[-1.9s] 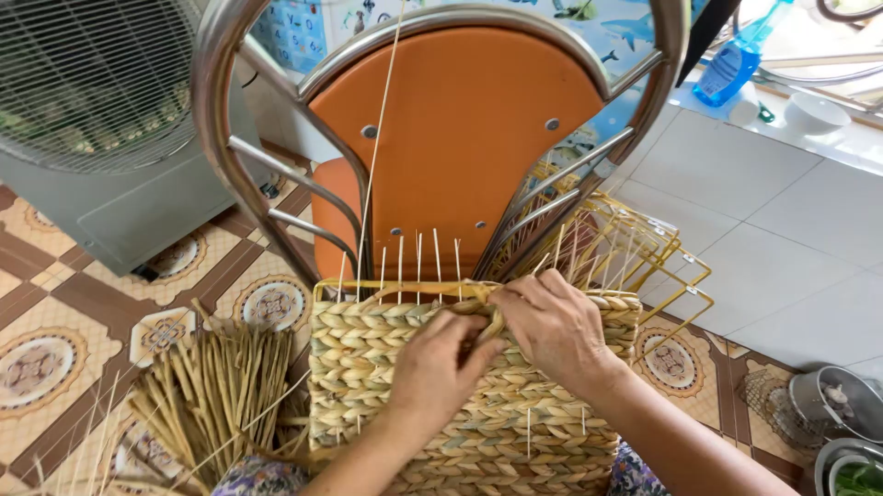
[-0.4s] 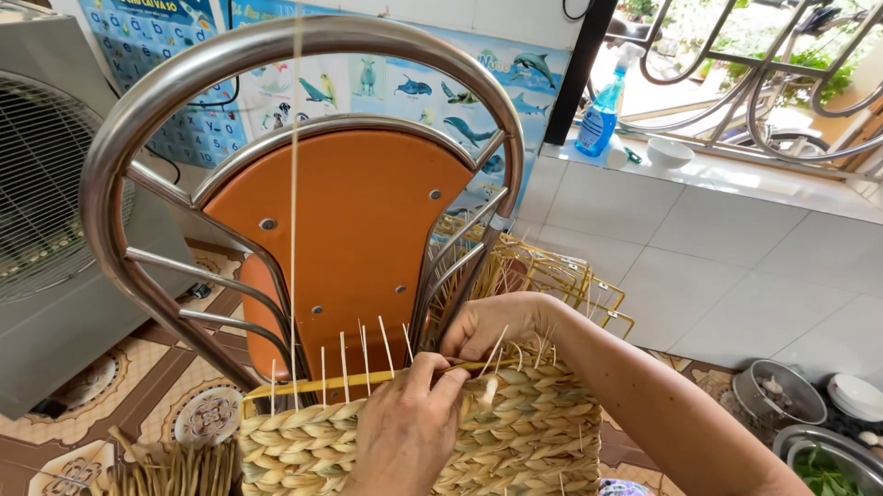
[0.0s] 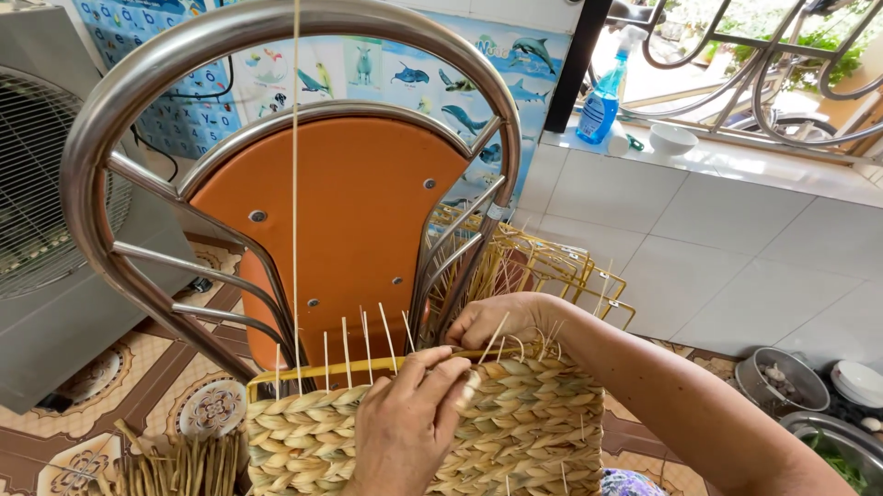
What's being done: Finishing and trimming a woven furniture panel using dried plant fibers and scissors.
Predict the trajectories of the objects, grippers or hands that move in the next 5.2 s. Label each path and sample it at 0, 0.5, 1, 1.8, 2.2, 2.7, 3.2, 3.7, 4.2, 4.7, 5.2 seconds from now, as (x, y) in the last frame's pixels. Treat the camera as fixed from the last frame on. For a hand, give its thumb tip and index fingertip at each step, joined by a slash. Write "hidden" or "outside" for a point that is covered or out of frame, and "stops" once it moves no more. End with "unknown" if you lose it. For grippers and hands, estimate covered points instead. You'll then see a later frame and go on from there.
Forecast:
woven fiber panel on yellow frame: (435, 448) (435, 448) (434, 450) (436, 459) (437, 460) (433, 458) (429, 468) (426, 461) (432, 447) (439, 470) (429, 469)
long pale dried fiber strand: (469, 386) (452, 384) (463, 388) (447, 418) (447, 418) (447, 418) (447, 418) (447, 418) (454, 405) (386, 401) (227, 328)
shorter tan dried fiber strand: (466, 354) (456, 350) (461, 354) (438, 350) (436, 354) (389, 384) (374, 391) (345, 402) (390, 376) hidden hidden
long thin white reed: (295, 186) (295, 186) (295, 186) (295, 186) (295, 186) (286, 232) (263, 237) (231, 221) (268, 214) (294, 233) (294, 233)
left hand: (467, 386)/(461, 365) (462, 386)/(458, 364) (451, 378)/(446, 354) (417, 402)/(425, 380) (437, 380)/(418, 373) (326, 382)/(334, 383) (291, 368)/(301, 375) (267, 380)/(268, 386) (402, 406)/(362, 357) (366, 407)/(369, 381) (409, 363)/(412, 331)
right hand: (471, 355)/(458, 364) (466, 358)/(444, 368) (460, 360)/(447, 368) (449, 348)/(432, 355) (442, 357)/(433, 364) (449, 331)/(435, 337) (459, 373)/(447, 302) (429, 371)/(447, 287) (457, 335)/(475, 272) (437, 388)/(425, 358) (432, 354)/(436, 351)

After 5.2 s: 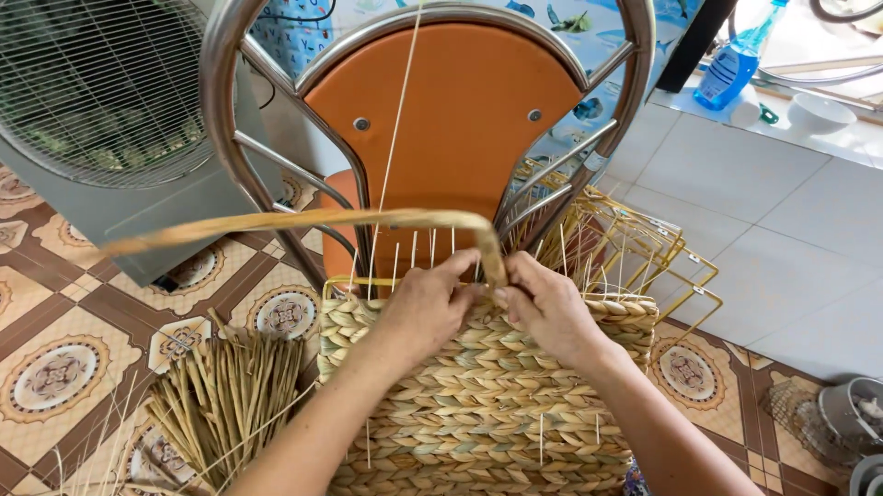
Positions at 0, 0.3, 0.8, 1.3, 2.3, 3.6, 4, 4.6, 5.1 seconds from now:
woven fiber panel on yellow frame: (483, 393) (491, 390) (493, 389) (486, 387) (498, 384) (489, 377) (511, 372) (509, 369) (476, 389)
long pale dried fiber strand: (331, 218) (286, 321) (336, 342) (442, 298) (458, 334) (436, 337) (465, 326) (463, 323) (428, 343)
shorter tan dried fiber strand: hidden hidden hidden (462, 296) (451, 288) (445, 261) (472, 247) (471, 245) (445, 266)
left hand: (480, 293)/(485, 265) (510, 320)/(523, 311) (454, 346)/(451, 292) (436, 299)/(432, 301) (454, 304)/(431, 279) outside outside outside (153, 489)/outside
right hand: (503, 289)/(507, 287) (505, 293)/(496, 285) (494, 286)/(497, 272) (505, 299)/(498, 287) (482, 295)/(475, 283) (510, 265)/(515, 268) (545, 264)/(543, 274) (545, 267)/(542, 279) (506, 275)/(510, 277)

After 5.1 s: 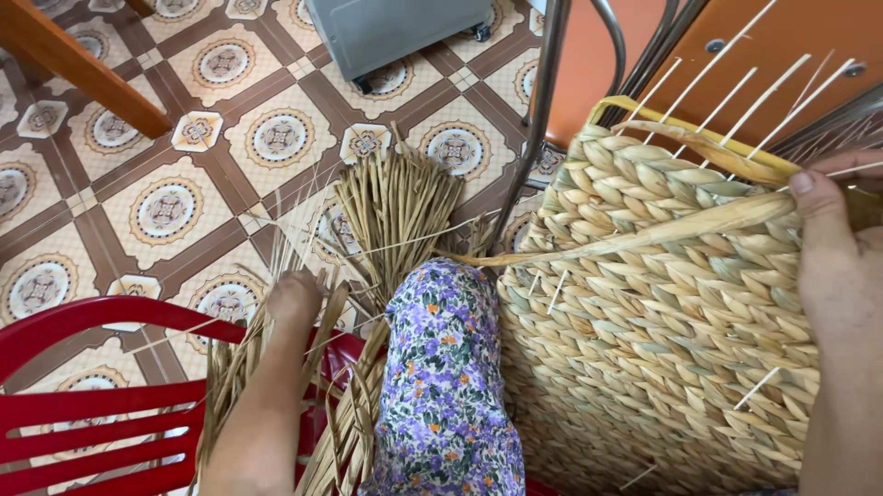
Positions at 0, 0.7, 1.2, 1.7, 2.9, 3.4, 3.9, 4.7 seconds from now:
woven fiber panel on yellow frame: (676, 310) (688, 305) (690, 305) (701, 308) (718, 308) (708, 309) (710, 312) (699, 309)
long pale dried fiber strand: (648, 236) (658, 230) (660, 229) (669, 228) (641, 261) (468, 244) (681, 158) (617, 112)
shorter tan dried fiber strand: (704, 147) (710, 125) (719, 125) (729, 130) hidden hidden hidden (687, 165)
left hand: (316, 275)/(295, 285) (381, 320)/(361, 311) (385, 312)/(367, 310) (327, 298)/(336, 281) (744, 196)/(726, 179) (603, 232)/(679, 164) (635, 154)/(629, 157) (677, 160)/(659, 152)
right hand: (810, 182)/(811, 187) (831, 183)/(806, 198) (838, 187)/(810, 201) (847, 162)/(843, 169) (758, 234)/(775, 225) (749, 144)/(753, 149) (704, 177)/(714, 165) (718, 157)/(734, 158)

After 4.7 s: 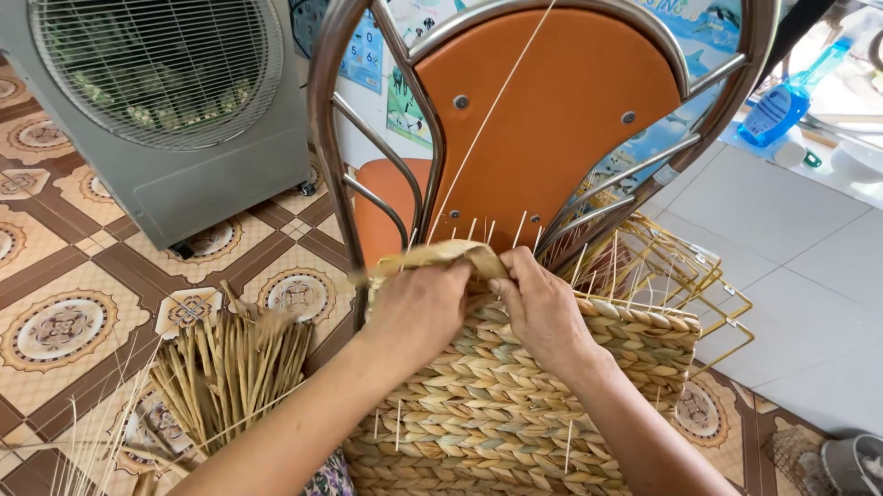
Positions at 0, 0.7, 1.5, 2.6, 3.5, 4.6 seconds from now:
woven fiber panel on yellow frame: (513, 391) (523, 394) (528, 396) stops
long pale dried fiber strand: (421, 256) (445, 337) (250, 337) (230, 265) (192, 267) (371, 382)
shorter tan dried fiber strand: (476, 287) (388, 276) (473, 298) hidden hidden (262, 237)
left hand: (468, 285)/(457, 279) (437, 293)/(424, 255) (448, 308)/(442, 304) (438, 315)/(460, 268) (432, 288)/(416, 268) (394, 276)/(381, 275)
right hand: (494, 277)/(504, 276) (488, 298)/(480, 275) (478, 308)/(473, 277) (486, 284)/(482, 281) (457, 295)/(459, 278) (467, 275)/(469, 271)

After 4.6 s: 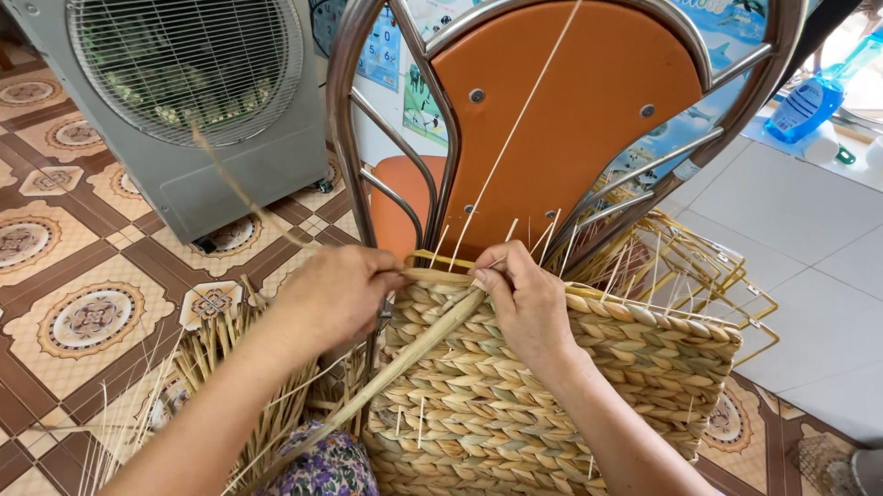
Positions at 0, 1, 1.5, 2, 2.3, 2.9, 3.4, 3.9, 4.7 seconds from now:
long pale dried fiber strand: (386, 375) (241, 214) (259, 167) (432, 90) (534, 167) (261, 271) (273, 263) (198, 230) (229, 368)
shorter tan dried fiber strand: (283, 231) (266, 261) (292, 236) (407, 308) (408, 317) (410, 333) (281, 310) (345, 140) (320, 242)
long thin white reed: (516, 124) (516, 124) (516, 124) (559, 122) (570, 158) (592, 225) (560, 172) (578, 160) (534, 117)
left hand: (409, 271)/(397, 271) (420, 283)/(413, 269) (465, 273)/(447, 267) (458, 253)/(484, 226) (458, 268)/(458, 267) (414, 270)/(386, 263) (391, 296)/(401, 274) (430, 268)/(417, 256) (418, 262)/(397, 246)
right hand: (482, 271)/(484, 267) (449, 293)/(447, 264) (480, 265)/(474, 257) (482, 264)/(484, 257) (492, 260)/(489, 261) (464, 270)/(465, 265) (503, 250)/(495, 261) (452, 257)/(452, 259) (448, 263)/(432, 239)

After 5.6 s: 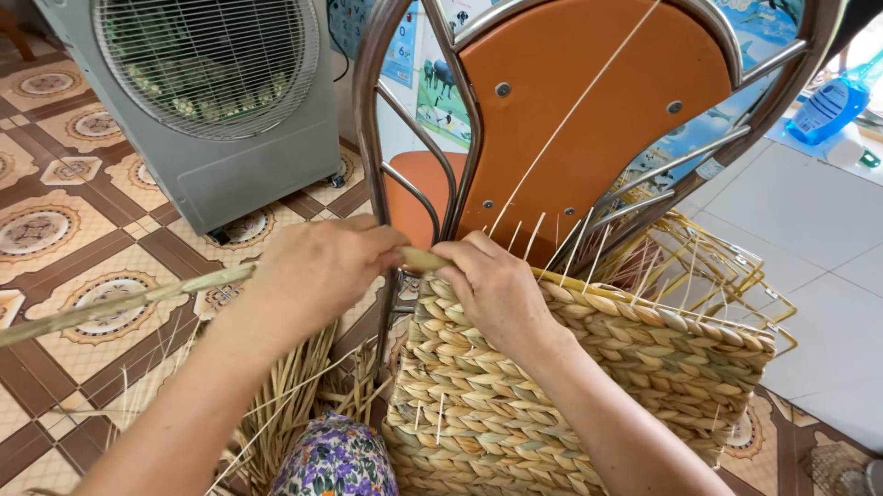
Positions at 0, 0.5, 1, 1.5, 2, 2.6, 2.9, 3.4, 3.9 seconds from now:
woven fiber panel on yellow frame: (568, 391) (565, 395) (569, 390) (564, 382) (544, 384) stops
long pale dried fiber strand: (179, 288) (209, 292) (369, 241) (380, 230) (399, 266) (533, 363) (546, 325) (543, 332) (402, 244)
shorter tan dried fiber strand: (377, 252) (408, 264) (434, 278) (387, 319) (384, 345) stops
long thin white reed: (563, 121) (563, 121) (563, 121) (563, 121) (553, 109) stops
left hand: (392, 264)/(402, 249) (409, 235)/(408, 225) (421, 283)/(415, 279) (432, 258)/(451, 246) (438, 250)/(451, 253) (423, 255)/(438, 242) (411, 248)/(424, 248) (397, 241)/(409, 236) (360, 243)/(380, 217)
right hand: (437, 276)/(435, 252) (444, 258)/(443, 248) (452, 255)/(459, 248) (478, 291)/(454, 255) (510, 220)/(482, 217) (516, 236)/(488, 220) (517, 235)/(490, 226) (525, 228)/(499, 220) (488, 226)/(465, 218)

